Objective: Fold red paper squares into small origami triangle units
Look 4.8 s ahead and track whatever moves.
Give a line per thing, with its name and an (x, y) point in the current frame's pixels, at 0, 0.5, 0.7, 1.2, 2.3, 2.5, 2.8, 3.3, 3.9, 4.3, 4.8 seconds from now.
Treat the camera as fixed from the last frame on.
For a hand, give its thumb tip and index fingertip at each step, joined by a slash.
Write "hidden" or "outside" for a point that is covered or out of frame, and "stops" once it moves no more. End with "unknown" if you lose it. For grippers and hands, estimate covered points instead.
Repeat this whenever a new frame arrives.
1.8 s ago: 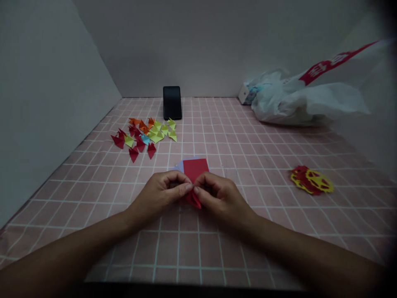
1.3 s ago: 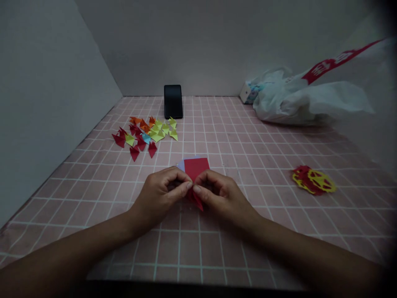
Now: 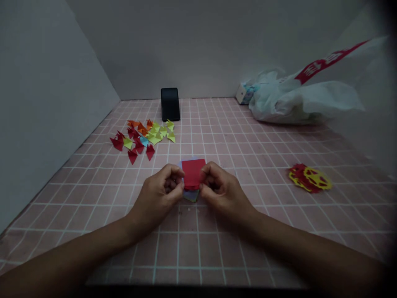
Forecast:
small folded red origami paper: (192, 185) (193, 193) (190, 197) (187, 190) (189, 193) (189, 195) (192, 193) (197, 190) (190, 178) (190, 179) (192, 189)
left hand: (183, 184)/(185, 180) (194, 191)/(196, 192) (194, 190)/(191, 197) (189, 181)/(187, 186) (191, 185)/(188, 191) (192, 186)/(190, 192) (193, 186)/(194, 191) (197, 190)/(198, 187) (189, 184)/(186, 174) (185, 175)/(183, 178) (189, 180)/(184, 181)
right hand: (200, 188)/(202, 184) (199, 187)/(201, 187) (198, 189)/(200, 191) (190, 186)/(193, 185) (191, 190)/(194, 188) (192, 187)/(194, 191) (194, 184)/(198, 190) (193, 180)/(199, 185) (194, 179)/(200, 183) (201, 169)/(200, 182) (192, 183)/(198, 184)

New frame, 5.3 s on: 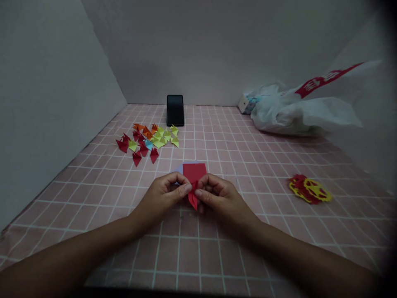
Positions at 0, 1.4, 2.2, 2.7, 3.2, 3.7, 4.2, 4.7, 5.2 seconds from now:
small folded red origami paper: (194, 196) (196, 185) (192, 189) (194, 194) (193, 196) (195, 198) (193, 198) (193, 200) (196, 196)
left hand: (193, 186)/(189, 192) (193, 192)/(191, 189) (190, 187)/(187, 183) (190, 184)/(189, 190) (193, 185)/(191, 191) (197, 192)/(192, 192) (198, 196)/(192, 197) (198, 190)/(193, 196) (196, 193)/(194, 192)
right hand: (193, 191)/(199, 193) (194, 193)/(198, 190) (197, 194)/(198, 192) (197, 189)/(201, 194) (196, 189)/(201, 194) (196, 190)/(201, 196) (196, 187)/(201, 197) (198, 188)/(203, 198) (201, 183)/(206, 192)

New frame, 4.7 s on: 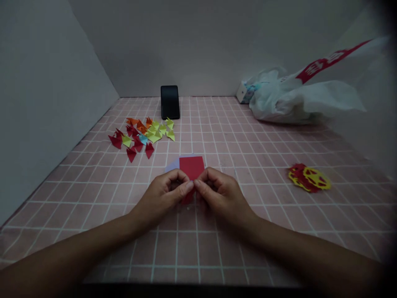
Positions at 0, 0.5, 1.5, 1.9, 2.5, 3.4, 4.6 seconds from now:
small folded red origami paper: (190, 194) (193, 190) (194, 180) (192, 175) (188, 180) (189, 180) (192, 184)
left hand: (194, 184)/(189, 190) (193, 187)/(190, 186) (190, 182)/(186, 189) (186, 184)/(187, 183) (185, 176)/(181, 181) (187, 177)/(183, 185) (198, 189)/(193, 192)
right hand: (195, 182)/(200, 192) (197, 176)/(203, 186) (200, 170)/(205, 179) (200, 170)/(204, 177) (194, 175)/(200, 186) (194, 174)/(200, 185) (194, 178)/(201, 188)

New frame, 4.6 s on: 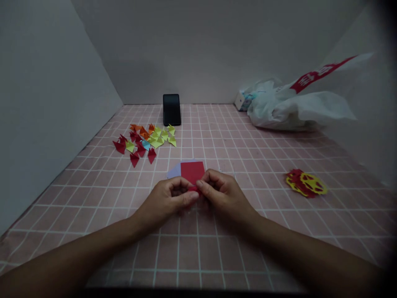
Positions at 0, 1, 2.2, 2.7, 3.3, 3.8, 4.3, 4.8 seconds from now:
small folded red origami paper: (194, 189) (193, 188) (194, 192) (194, 193) (194, 190) (192, 192) (191, 193) (191, 200)
left hand: (200, 193)/(195, 196) (191, 184)/(186, 195) (195, 191)/(191, 195) (194, 189)/(187, 195) (193, 187)/(188, 192) (193, 189)/(185, 196) (194, 193)/(188, 196) (193, 204)/(185, 205)
right hand: (195, 183)/(202, 192) (195, 182)/(200, 191) (195, 184)/(198, 189) (193, 185)/(199, 189) (194, 184)/(199, 192) (194, 183)/(197, 197) (193, 188)/(199, 198) (192, 188)/(196, 200)

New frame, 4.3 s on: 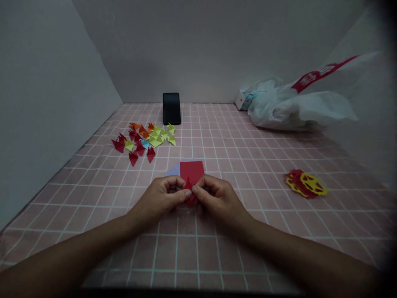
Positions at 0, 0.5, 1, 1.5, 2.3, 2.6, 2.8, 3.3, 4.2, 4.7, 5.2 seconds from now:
small folded red origami paper: (190, 193) (190, 199) (190, 202) (194, 188) (191, 184) (189, 187) (188, 187) (190, 182) (189, 186) (193, 193) (187, 191)
left hand: (193, 193)/(187, 196) (192, 204)/(184, 205) (191, 207)/(186, 206) (193, 192)/(188, 198) (190, 181)/(186, 187) (188, 180)/(184, 191) (185, 178)/(182, 191) (193, 187)/(185, 192) (189, 188)/(184, 193) (189, 206)/(183, 204) (191, 194)/(186, 199)
right hand: (192, 188)/(197, 198) (191, 188)/(195, 200) (190, 188)/(196, 200) (196, 180)/(200, 189) (192, 182)/(196, 189) (187, 191)/(197, 197) (188, 188)/(195, 197) (192, 184)/(197, 196) (188, 188)/(195, 196) (184, 195)/(189, 198) (189, 188)/(190, 198)

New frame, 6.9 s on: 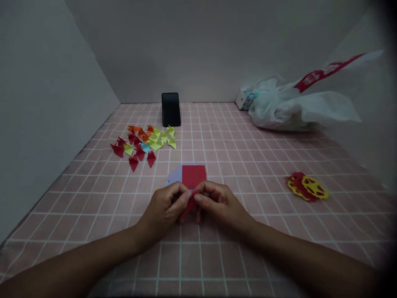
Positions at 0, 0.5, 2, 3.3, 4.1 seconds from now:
small folded red origami paper: (189, 205) (195, 199) (196, 194) stops
left hand: (192, 192)/(187, 206) (198, 200)/(192, 209) (198, 200)/(191, 202) (187, 193)/(187, 193) (184, 198)/(190, 201)
right hand: (192, 197)/(195, 202) (199, 188)/(202, 199) (200, 185)/(203, 200) (197, 188)/(200, 199) (192, 197)/(197, 203)

